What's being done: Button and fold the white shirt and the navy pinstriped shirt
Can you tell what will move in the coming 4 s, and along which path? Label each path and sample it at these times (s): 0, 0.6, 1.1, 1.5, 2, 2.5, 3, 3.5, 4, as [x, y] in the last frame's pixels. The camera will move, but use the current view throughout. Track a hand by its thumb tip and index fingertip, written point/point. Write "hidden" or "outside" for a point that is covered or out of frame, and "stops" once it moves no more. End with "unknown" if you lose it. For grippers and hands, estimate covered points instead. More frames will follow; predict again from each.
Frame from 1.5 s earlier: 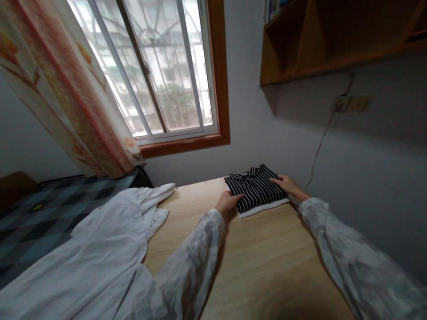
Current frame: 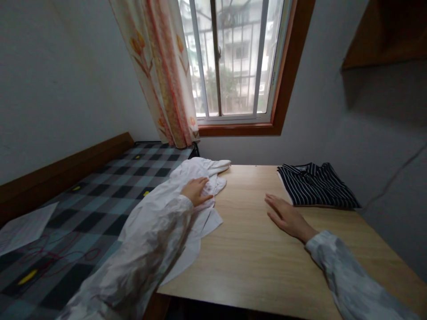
white button-up shirt: [185, 206] [191, 209] [215, 187] [233, 196] [251, 206] [251, 214] [251, 209] [256, 214] [247, 220]
left hand: [213, 198]/[211, 183] [199, 187]/[200, 187] [254, 190]/[258, 183] [222, 188]/[226, 176] [210, 183]/[212, 183] [232, 196]/[231, 189] [219, 182]/[217, 186] [233, 199]/[229, 194] [223, 198]/[230, 194]

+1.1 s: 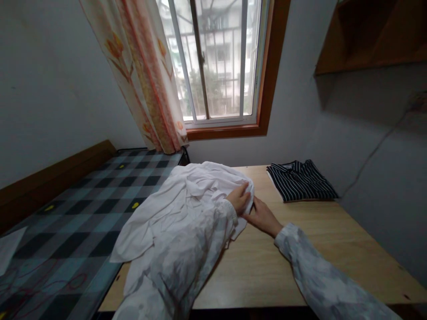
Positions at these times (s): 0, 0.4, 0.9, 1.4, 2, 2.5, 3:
white button-up shirt: [208, 191] [227, 199] [245, 206] [245, 214] [245, 210] [250, 214] [242, 220]
left hand: [248, 192]/[251, 185] [217, 193]/[219, 181] [204, 189]/[206, 189] [227, 201]/[225, 193] [213, 187]/[211, 191] [228, 202]/[224, 198] [219, 203]/[225, 198]

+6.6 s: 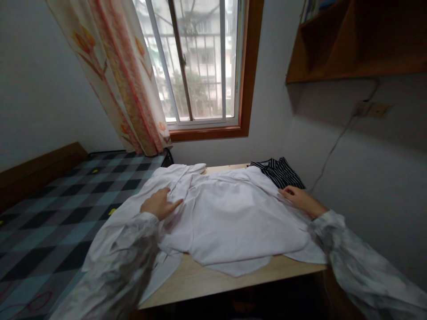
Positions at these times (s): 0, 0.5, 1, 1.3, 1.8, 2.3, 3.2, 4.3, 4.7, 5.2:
white button-up shirt: [237, 220] [232, 219] [230, 220] [231, 217] [235, 223] [232, 229] stops
left hand: [181, 200]/[171, 192] [186, 178]/[175, 181] [188, 175]/[184, 176] [188, 169]/[188, 166] [207, 174]/[203, 168] [223, 187]/[219, 187] [226, 193]/[222, 194] [220, 185]/[218, 188] [219, 189]/[217, 191] [222, 189]/[222, 187]
right hand: [279, 191]/[281, 195] [255, 169]/[258, 170] [253, 166]/[252, 166] [254, 157]/[253, 156] [239, 161]/[239, 164] [222, 183]/[226, 185] [230, 187]/[231, 184] [225, 185]/[231, 190] [226, 185]/[227, 186] [223, 187]/[224, 186]

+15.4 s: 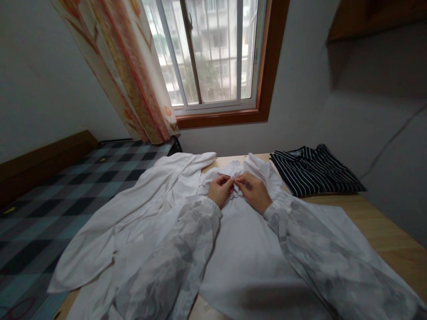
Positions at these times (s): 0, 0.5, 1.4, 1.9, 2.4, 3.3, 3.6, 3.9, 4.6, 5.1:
white button-up shirt: [246, 243] [245, 242] [250, 237] [252, 238] [249, 234] [255, 222] [257, 225] [256, 230] [250, 233] [249, 234]
left hand: [236, 178]/[233, 183] [239, 182]/[234, 186] [216, 168]/[215, 165] [216, 172]/[216, 173] unknown
right hand: [236, 182]/[235, 184] [237, 180]/[239, 183] [270, 164]/[266, 159] [265, 181]/[256, 173] [286, 151]/[282, 155] [275, 173]/[273, 167] [263, 177]/[265, 181] [248, 180]/[249, 181] [244, 185]/[247, 185] [244, 187]/[244, 187]

